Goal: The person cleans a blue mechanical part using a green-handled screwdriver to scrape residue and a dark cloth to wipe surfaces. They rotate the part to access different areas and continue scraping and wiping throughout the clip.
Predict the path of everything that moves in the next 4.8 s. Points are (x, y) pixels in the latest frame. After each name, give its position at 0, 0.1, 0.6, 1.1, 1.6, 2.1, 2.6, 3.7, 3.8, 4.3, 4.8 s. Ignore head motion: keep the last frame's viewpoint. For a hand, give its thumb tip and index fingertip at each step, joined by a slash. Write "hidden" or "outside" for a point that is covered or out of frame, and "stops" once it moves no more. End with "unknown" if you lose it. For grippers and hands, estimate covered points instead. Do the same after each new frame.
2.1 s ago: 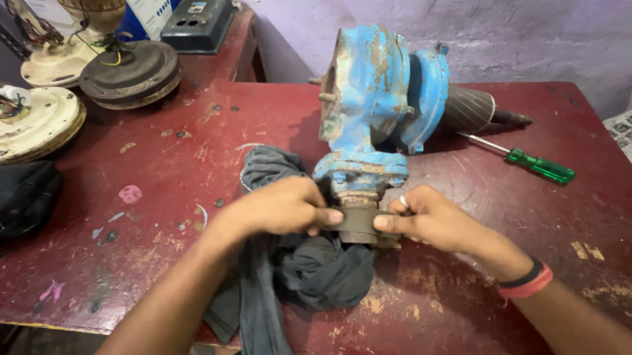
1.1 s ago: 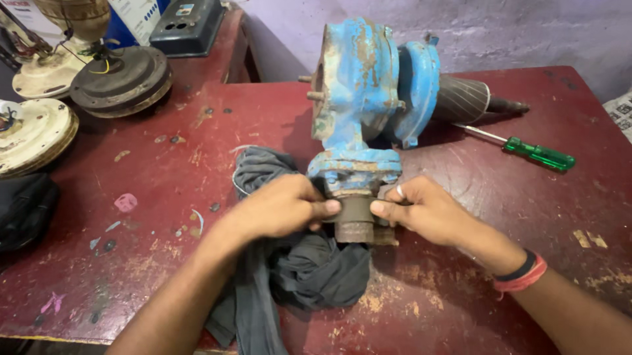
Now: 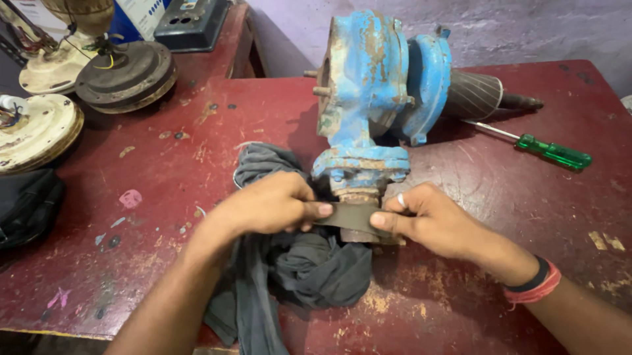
dark sandpaper strip: (354, 217) (353, 222) (446, 207) (439, 206) stops
green-handled screwdriver: (528, 144) (528, 144) (528, 144) (532, 128) (553, 139) (492, 173) (462, 225) (455, 203) (447, 204) (443, 200) (449, 199)
left hand: (335, 215)/(308, 231) (324, 219)/(299, 232) (313, 191)/(300, 186) (293, 166)/(302, 159) (291, 165)/(301, 161) (292, 166)/(300, 162) (295, 165)/(298, 159) stops
right hand: (375, 218)/(399, 236) (378, 228)/(402, 244) (480, 194)/(496, 201) (514, 133)/(519, 120) (541, 116)/(533, 97) (489, 133)/(496, 132) (429, 214)/(411, 206) (414, 196)/(410, 189) (409, 197)/(405, 190) stops

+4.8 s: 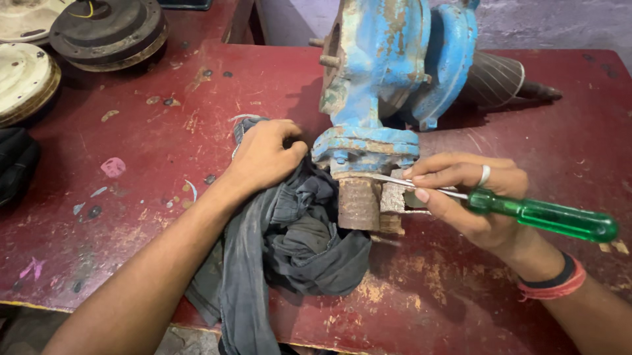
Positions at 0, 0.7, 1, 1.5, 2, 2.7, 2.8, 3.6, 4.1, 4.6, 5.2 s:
green-handled screwdriver: (489, 203) (482, 209) (484, 202) (489, 206) (480, 216) (478, 210) (471, 209) (480, 212) (517, 215) (507, 228) (482, 215)
dark grey cloth: (279, 235) (279, 235) (279, 235) (279, 235) (279, 235) (279, 235) (279, 235) (279, 235) (235, 234) (235, 229) (236, 229)
left hand: (299, 145)/(300, 139) (299, 145)/(298, 141) (299, 145)/(299, 139) (300, 144)/(296, 139) (301, 144)/(300, 140) (300, 144)/(299, 139) (300, 144)/(299, 140) (301, 144)/(297, 141) (218, 163)/(230, 165) (266, 154)/(280, 147) (309, 171)/(322, 141)
right hand: (419, 187)/(415, 183) (411, 191)/(408, 183) (411, 190)/(409, 181) (414, 194)/(410, 187) (410, 196)/(407, 187) (401, 191)/(401, 181) (396, 193)/(395, 183) (412, 193)/(409, 183) (452, 191)/(449, 189) (442, 209)/(438, 200) (416, 200)/(413, 193)

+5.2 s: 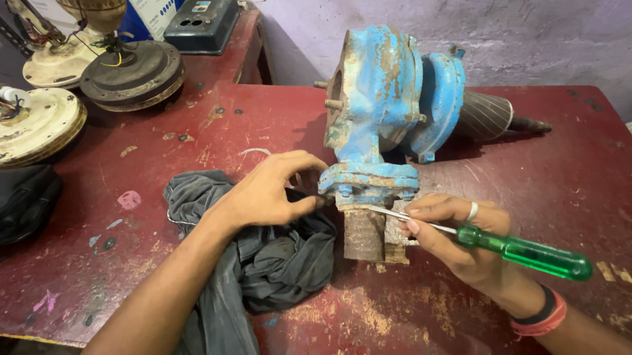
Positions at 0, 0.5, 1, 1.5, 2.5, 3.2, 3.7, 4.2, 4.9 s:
green-handled screwdriver: (476, 238) (467, 237) (470, 238) (474, 234) (471, 233) (463, 233) (478, 230) (467, 232) (470, 228)
left hand: (315, 200)/(326, 172) (327, 206)/(330, 175) stops
right hand: (414, 225)/(412, 218) (410, 227)/(408, 219) (406, 224)/(408, 219) (408, 221)/(409, 217) (407, 222)/(410, 219) (402, 222)/(406, 221) (411, 216)/(412, 216) stops

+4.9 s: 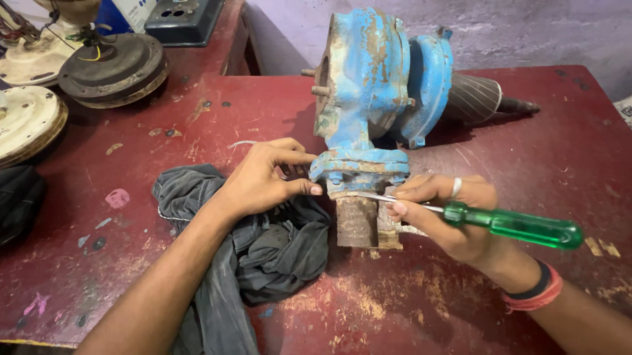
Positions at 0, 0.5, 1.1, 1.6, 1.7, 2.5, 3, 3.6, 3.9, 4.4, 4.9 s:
green-handled screwdriver: (463, 215) (451, 217) (479, 215) (471, 218) (476, 220) (473, 221) (462, 222) (466, 222) (462, 224) (474, 221) (475, 224)
right hand: (403, 209)/(401, 206) (399, 211)/(399, 207) (413, 202)/(410, 206) (412, 210)/(410, 211) (413, 209)/(413, 208) (404, 209)/(405, 211) (400, 211)/(402, 207) (397, 209)/(403, 208) (395, 210)/(400, 209) (411, 210)/(412, 211) (418, 210)/(418, 212)

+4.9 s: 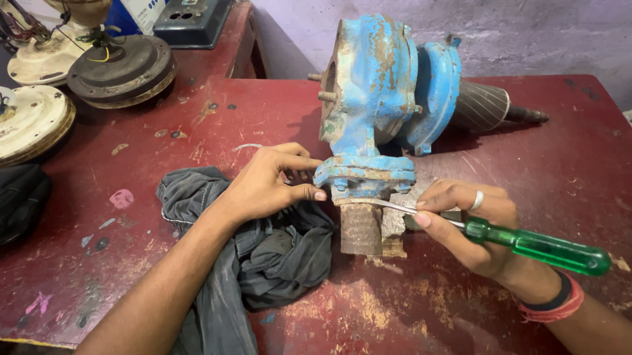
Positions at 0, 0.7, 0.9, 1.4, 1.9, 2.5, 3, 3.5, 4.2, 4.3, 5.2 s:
green-handled screwdriver: (485, 232) (482, 228) (482, 228) (486, 228) (482, 228) (475, 230) (471, 235) (476, 234) (473, 242) (457, 243) (463, 248)
right hand: (426, 216)/(426, 218) (414, 212)/(418, 216) (418, 215)/(423, 219) (418, 212)/(422, 217) (419, 214)/(425, 218) (410, 217)/(413, 216) (410, 219)/(414, 223) (410, 219)/(416, 224) (406, 222)/(411, 226) (400, 225)/(406, 226) (400, 224)/(409, 228)

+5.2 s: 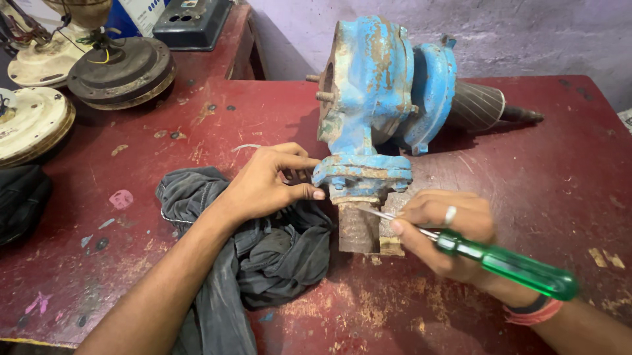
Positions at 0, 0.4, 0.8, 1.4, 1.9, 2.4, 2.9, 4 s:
green-handled screwdriver: (457, 245) (460, 245) (469, 245) (482, 250) (475, 240) (475, 234) (472, 245) (449, 265)
right hand: (396, 222)/(405, 226) (397, 220)/(407, 228) (406, 218)/(415, 227) (421, 215)/(427, 226) (414, 215)/(421, 222) (409, 211)/(421, 221) (403, 216)/(413, 225) (393, 225)/(402, 228)

